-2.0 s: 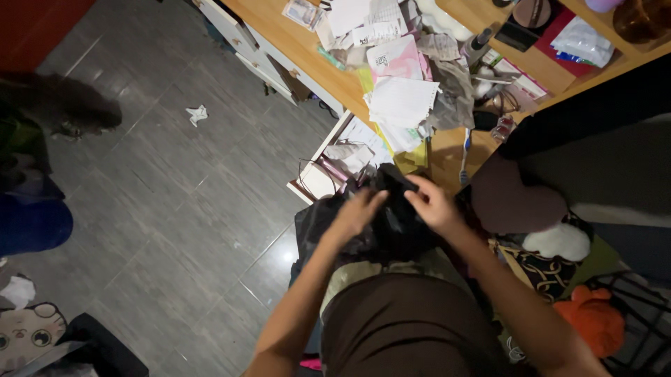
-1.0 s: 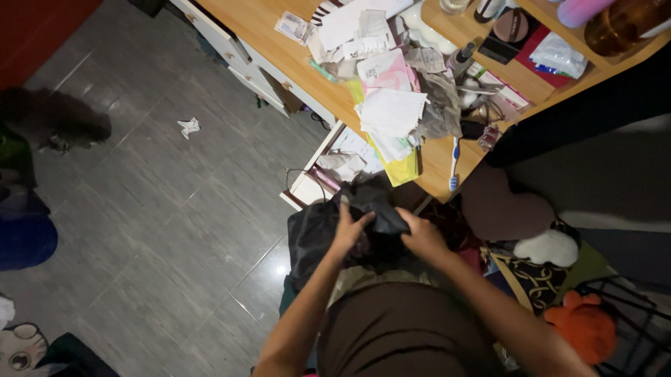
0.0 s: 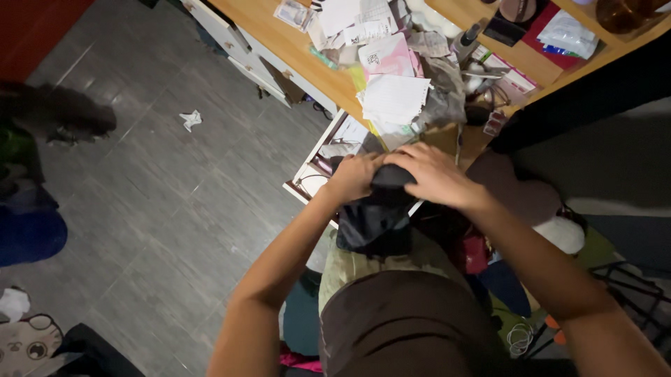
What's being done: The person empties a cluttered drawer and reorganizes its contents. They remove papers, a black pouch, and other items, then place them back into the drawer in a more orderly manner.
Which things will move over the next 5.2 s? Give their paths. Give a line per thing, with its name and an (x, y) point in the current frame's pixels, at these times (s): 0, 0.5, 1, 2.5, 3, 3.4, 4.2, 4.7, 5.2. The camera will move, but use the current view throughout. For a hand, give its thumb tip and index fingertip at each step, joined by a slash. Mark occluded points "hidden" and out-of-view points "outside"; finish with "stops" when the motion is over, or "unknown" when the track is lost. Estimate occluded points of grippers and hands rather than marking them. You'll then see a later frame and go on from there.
left hand: (372, 188)/(387, 153) (377, 182)/(397, 166) (361, 182)/(379, 160) (360, 197)/(379, 163) (356, 179)/(374, 163) (372, 202)/(385, 158) (373, 190)/(393, 156) (376, 211)/(392, 173) (374, 201)/(389, 164)
right hand: (406, 188)/(389, 159) (398, 198)/(392, 159) (408, 190)/(388, 166) (413, 182)/(399, 164) (407, 201)/(398, 165) (414, 190)/(401, 168) (417, 180)/(408, 162) (407, 181)/(400, 161) (407, 189)/(389, 158)

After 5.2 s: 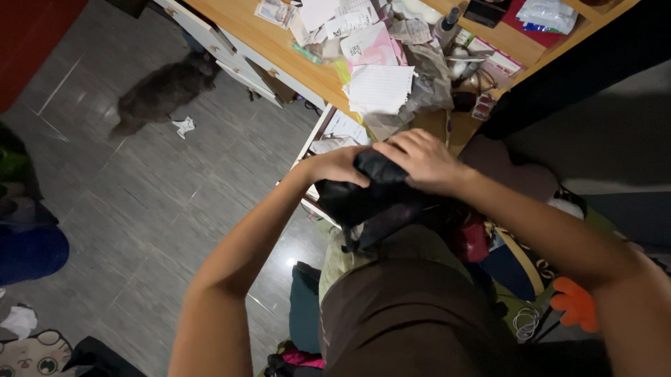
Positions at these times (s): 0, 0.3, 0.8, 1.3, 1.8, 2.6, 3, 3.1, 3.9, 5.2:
black roll-up pouch: (375, 195) (382, 182) (376, 182) (384, 166) (387, 155) (381, 160) (381, 166) (381, 165) (366, 157) (342, 179)
left hand: (367, 188)/(380, 151) (368, 184)/(368, 119) (344, 156)/(360, 137) (358, 162)/(366, 114) (349, 158)/(361, 120) (367, 181)/(366, 130) (355, 166)/(371, 135) (357, 165)/(372, 136) (311, 136)/(333, 127) (340, 166)/(367, 157)
right hand: (399, 173)/(378, 144) (404, 159)/(392, 133) (410, 169)/(387, 129) (412, 132)/(396, 113) (404, 153)/(394, 116) (407, 152)/(387, 128) (395, 186)/(385, 129) (396, 183)/(384, 131) (424, 153)/(413, 122) (371, 191)/(361, 149)

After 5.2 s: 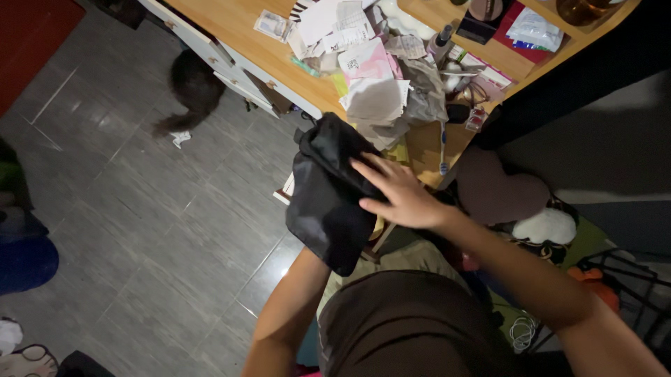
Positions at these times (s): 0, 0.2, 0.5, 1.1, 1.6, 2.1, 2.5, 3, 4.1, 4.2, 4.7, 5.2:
black roll-up pouch: (338, 191) (344, 191) (350, 188) (363, 152) (361, 141) (347, 149) (370, 149) (387, 145) (398, 203) (392, 197) (386, 236) (381, 251)
left hand: (336, 177)/(362, 169) (340, 178)/(363, 170) (335, 180)/(357, 175) (289, 143)/(303, 141) (380, 197)/(389, 197) (343, 159)/(357, 150) (380, 170)/(337, 125) (393, 184)/(397, 135) (370, 180)/(352, 178) (358, 177)/(343, 182) (359, 217)/(352, 232) (393, 237)/(380, 225)
right hand: (367, 202)/(356, 161) (361, 195)/(366, 147) (369, 186)/(382, 133) (411, 150)/(412, 125) (406, 150)/(398, 138) (405, 144)/(405, 128) (376, 168)/(392, 116) (395, 152)/(409, 120) (420, 159)/(400, 159) (429, 166)/(410, 163) (409, 197)/(412, 198) (402, 211)/(404, 215)

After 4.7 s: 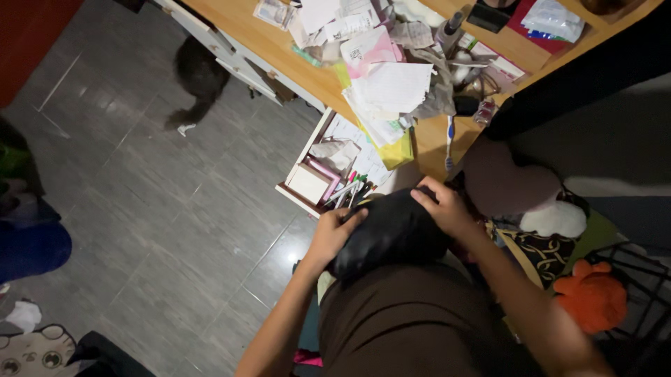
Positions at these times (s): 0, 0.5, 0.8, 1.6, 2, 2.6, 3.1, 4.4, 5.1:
black roll-up pouch: (390, 232) (385, 248) (383, 243) (377, 212) (350, 181) (370, 206) (357, 172) (311, 121) (323, 126)
left hand: (363, 213)/(356, 227) (397, 235)/(385, 221) (409, 229)/(394, 232) (391, 214)/(393, 169) (356, 175)/(362, 153) (378, 206)/(376, 154) (351, 152)/(353, 122) (295, 120)/(312, 111) (310, 124)/(321, 114)
right hand: (415, 193)/(418, 194) (407, 208)/(409, 211) (416, 198)/(415, 200) (398, 171)/(396, 164) (416, 182)/(413, 175) (417, 146)/(396, 137) (421, 167)/(415, 159) (430, 161)/(425, 157) (363, 197)/(355, 169)

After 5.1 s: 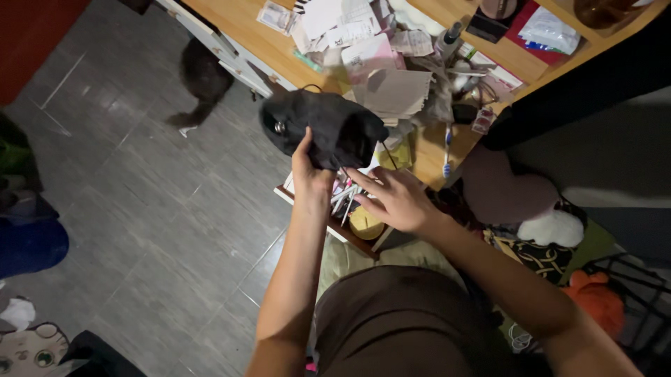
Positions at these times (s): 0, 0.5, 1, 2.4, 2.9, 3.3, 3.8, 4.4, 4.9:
black roll-up pouch: (323, 128) (354, 121) (367, 121) (400, 155) (404, 156) (401, 133) (398, 141) (362, 193) (350, 151)
left hand: (310, 125)/(320, 115) (332, 130)/(340, 117) (359, 125)/(349, 112) (333, 140)/(330, 132) (347, 147)/(356, 139) (340, 150)/(350, 146) (299, 138)/(335, 133) (333, 188)/(328, 185) (355, 156)/(339, 149)
right hand: (361, 199)/(353, 171) (442, 131)/(404, 117) (428, 126)/(440, 107) (446, 139)/(454, 128) (456, 135)/(460, 126) (466, 130)/(465, 123) (462, 128)/(468, 116) (406, 194)/(408, 185) (413, 188)/(411, 183)

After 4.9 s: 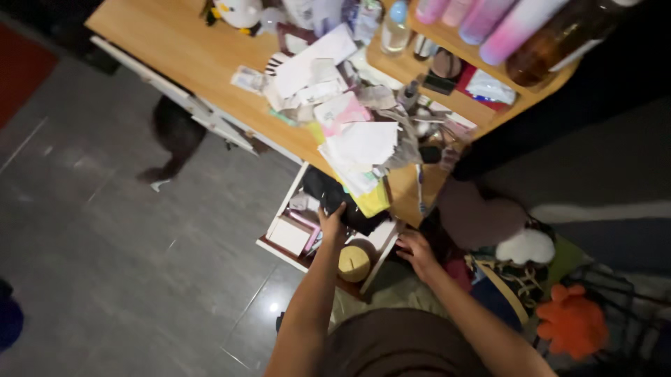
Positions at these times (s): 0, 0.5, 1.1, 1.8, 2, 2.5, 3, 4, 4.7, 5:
black roll-up pouch: (341, 202) (357, 186) (350, 216) (326, 238) (326, 238) (328, 235) (335, 211) (340, 195) stops
bunch of white and pink papers: (362, 133) (362, 133) (370, 149) (385, 179) (362, 204) (303, 273) (325, 258) (331, 231) (333, 220) (336, 224)
left hand: (346, 206)/(329, 199) (373, 185)/(360, 180) (348, 212)/(324, 196) (356, 198)/(357, 185) (359, 215)/(359, 210) (302, 279)/(300, 273) (323, 265)/(324, 263) (330, 239)/(324, 224) (326, 221)/(328, 225) (327, 209)/(323, 205)
right hand: (404, 236)/(402, 230) (408, 226)/(404, 218) (381, 161)/(387, 136) (406, 182)/(407, 173) (380, 207)/(383, 199) (348, 284)/(339, 267) (365, 250)/(360, 221) (368, 226)/(376, 222) (370, 233)/(378, 228) (371, 236)/(379, 236)

